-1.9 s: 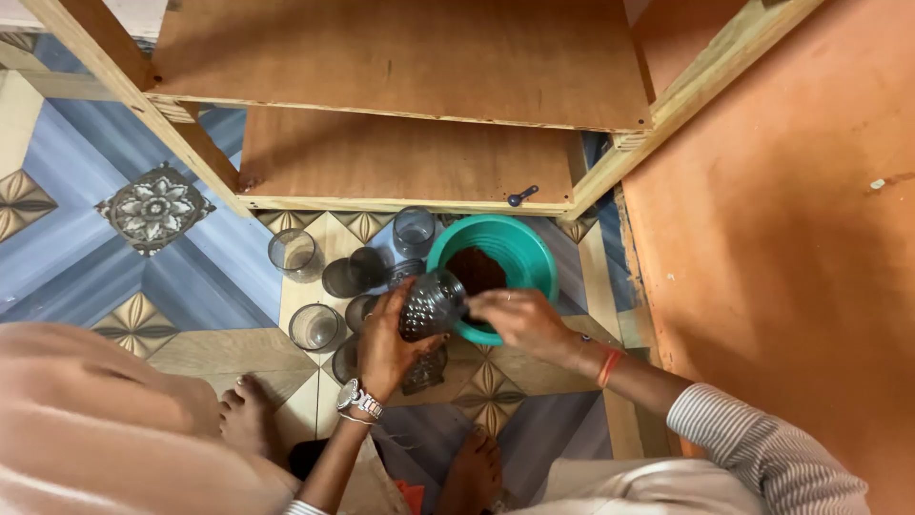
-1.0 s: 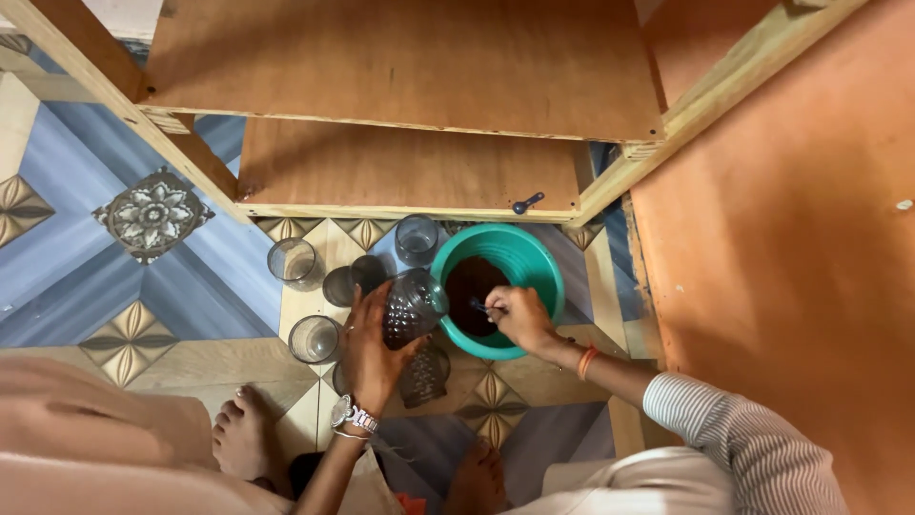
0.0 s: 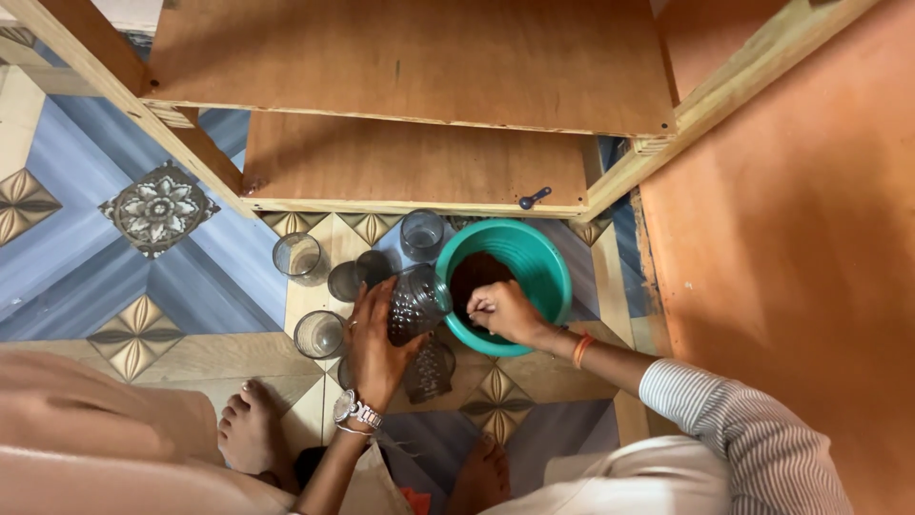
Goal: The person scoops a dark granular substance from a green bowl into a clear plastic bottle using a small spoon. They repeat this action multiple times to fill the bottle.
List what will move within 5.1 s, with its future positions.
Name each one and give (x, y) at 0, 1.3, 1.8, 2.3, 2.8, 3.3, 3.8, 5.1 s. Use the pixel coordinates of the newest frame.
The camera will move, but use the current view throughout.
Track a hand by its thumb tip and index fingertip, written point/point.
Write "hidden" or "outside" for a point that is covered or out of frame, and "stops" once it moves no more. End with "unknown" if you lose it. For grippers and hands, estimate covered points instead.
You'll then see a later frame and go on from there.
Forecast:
small dark blue spoon: (473, 316) (472, 293) (472, 293) (466, 285) (452, 287) (489, 279) hidden (487, 300)
right hand: (472, 316)/(469, 311) (471, 291)/(470, 288) (479, 291)/(478, 290) (480, 291)/(477, 291) (470, 298)/(465, 293) (498, 287)/(494, 280) (477, 300)/(473, 296) (500, 303)/(500, 302)

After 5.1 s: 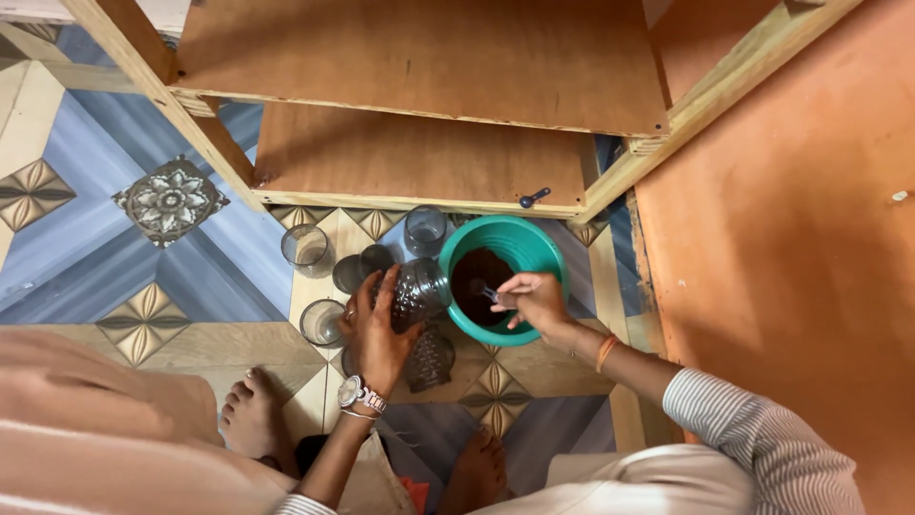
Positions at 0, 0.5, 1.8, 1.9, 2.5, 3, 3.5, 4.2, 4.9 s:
clear textured plastic bottle: (417, 293) (422, 294) (421, 284) (423, 286) (421, 287) (419, 286) (411, 284) (398, 291) (405, 287)
small dark blue spoon: (488, 292) (495, 273) (491, 290) (489, 289) (470, 271) (479, 274) (453, 283) (484, 285) (490, 292)
left hand: (422, 329)/(394, 267) (424, 334)/(400, 269) (422, 322)/(395, 261) (425, 320)/(396, 261) (424, 326)/(398, 265) (427, 313)/(389, 257) (423, 311)/(381, 263) (422, 306)/(405, 284) (418, 317)/(384, 278)
right hand: (500, 295)/(500, 295) (510, 280)/(510, 281) (494, 289)/(494, 286) (494, 288)/(494, 286) (470, 268)/(472, 267) (484, 273)/(485, 270) (475, 298)/(473, 287) (497, 288)/(495, 284) (501, 295)/(496, 285)

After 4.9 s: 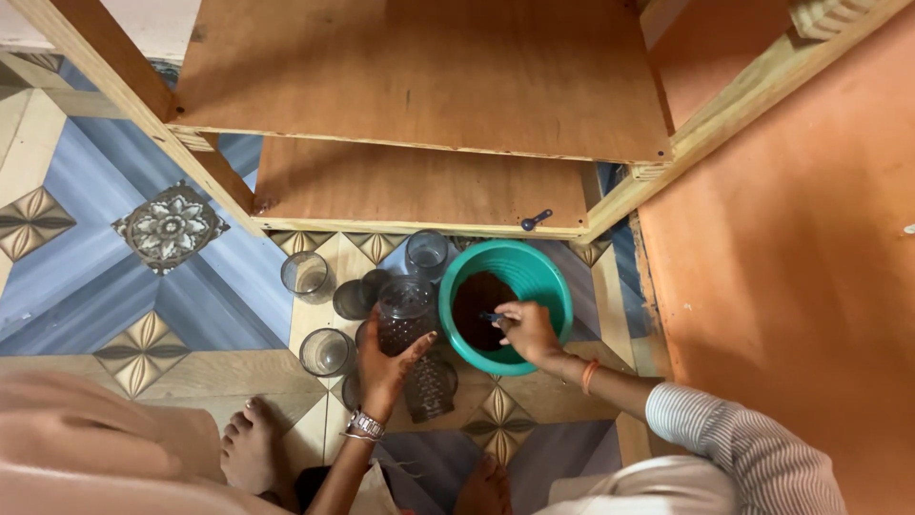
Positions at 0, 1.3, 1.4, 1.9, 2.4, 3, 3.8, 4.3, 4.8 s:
clear textured plastic bottle: (405, 313) (414, 315) (416, 315) (425, 319) stops
small dark blue spoon: (490, 316) (473, 309) (475, 309) (477, 301) (471, 299) (478, 317) (498, 299) (478, 301) (490, 318)
left hand: (418, 344)/(383, 305) (433, 340)/(386, 294) (432, 342)/(389, 295) (434, 348)/(399, 297) stops
right hand: (502, 319)/(497, 308) (487, 311)/(479, 304) (491, 312)/(483, 305) (500, 308)/(491, 293) (501, 318)/(487, 302) (488, 316)/(480, 308) (502, 296)/(497, 288) (484, 300)/(480, 292) (515, 321)/(506, 311)

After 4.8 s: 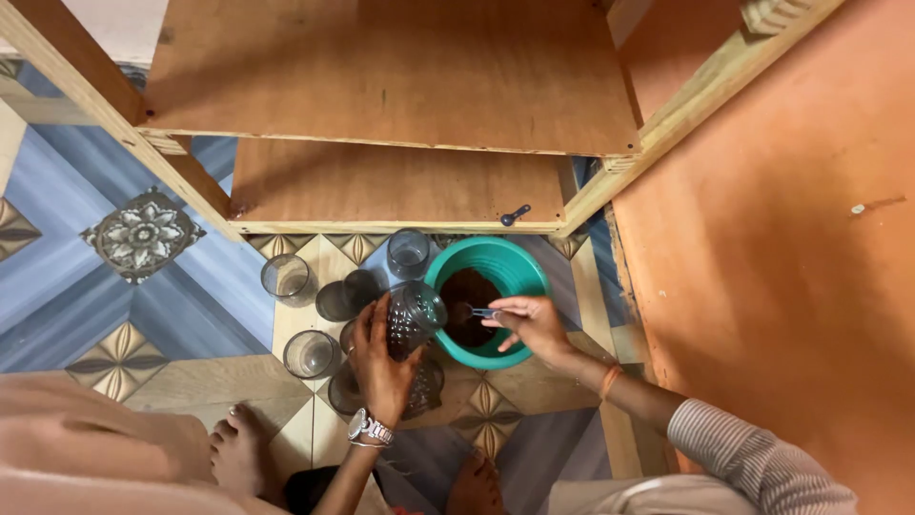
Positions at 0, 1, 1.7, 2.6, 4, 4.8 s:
clear textured plastic bottle: (413, 316) (420, 325) (412, 313) (394, 294) (396, 315) (394, 312)
small dark blue spoon: (475, 312) (460, 316) (478, 303) (468, 302) (496, 325) (471, 316)
left hand: (422, 350)/(386, 294) (427, 355)/(392, 300) (418, 350)/(385, 293) (413, 320)/(365, 275) (403, 347)/(369, 289) (402, 345)/(364, 285)
right hand: (499, 314)/(491, 304) (481, 317)/(469, 305) (494, 307)/(489, 296) (476, 296)/(470, 296) (511, 350)/(509, 340) (487, 338)/(487, 326)

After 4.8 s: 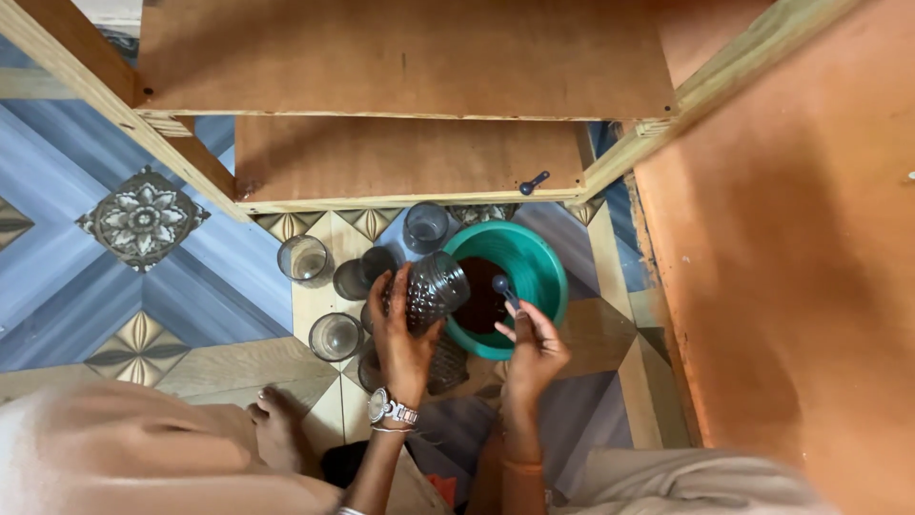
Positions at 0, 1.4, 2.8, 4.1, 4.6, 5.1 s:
small dark blue spoon: (505, 290) (476, 301) (469, 300) (471, 296) (481, 304) (482, 307)
left hand: (441, 323)/(404, 265) (435, 324)/(400, 267) (429, 325)/(387, 268) (435, 326)/(396, 279) stops
right hand: (522, 311)/(521, 299) (497, 309)/(495, 299) (482, 301)/(475, 293) (487, 308)/(488, 289) (491, 312)/(492, 302) (483, 308)/(485, 291)

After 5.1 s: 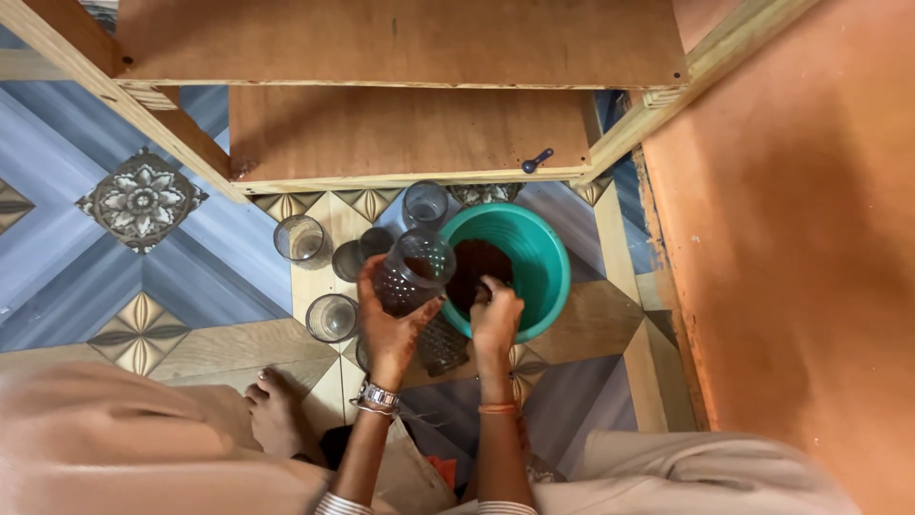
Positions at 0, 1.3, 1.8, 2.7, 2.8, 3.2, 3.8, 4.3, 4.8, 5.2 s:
small dark blue spoon: (482, 289) (478, 266) (488, 282) (475, 289) (476, 285) (475, 295) (472, 286) (465, 293) (465, 280) (472, 278)
right hand: (483, 289)/(486, 273) (494, 282)/(497, 272) (496, 290)/(499, 279) (479, 287)/(482, 276) (481, 286)/(484, 275) (476, 292)/(480, 280) (480, 287)/(481, 276) (467, 290)/(467, 279) (481, 286)/(480, 277) (496, 285)/(493, 275)

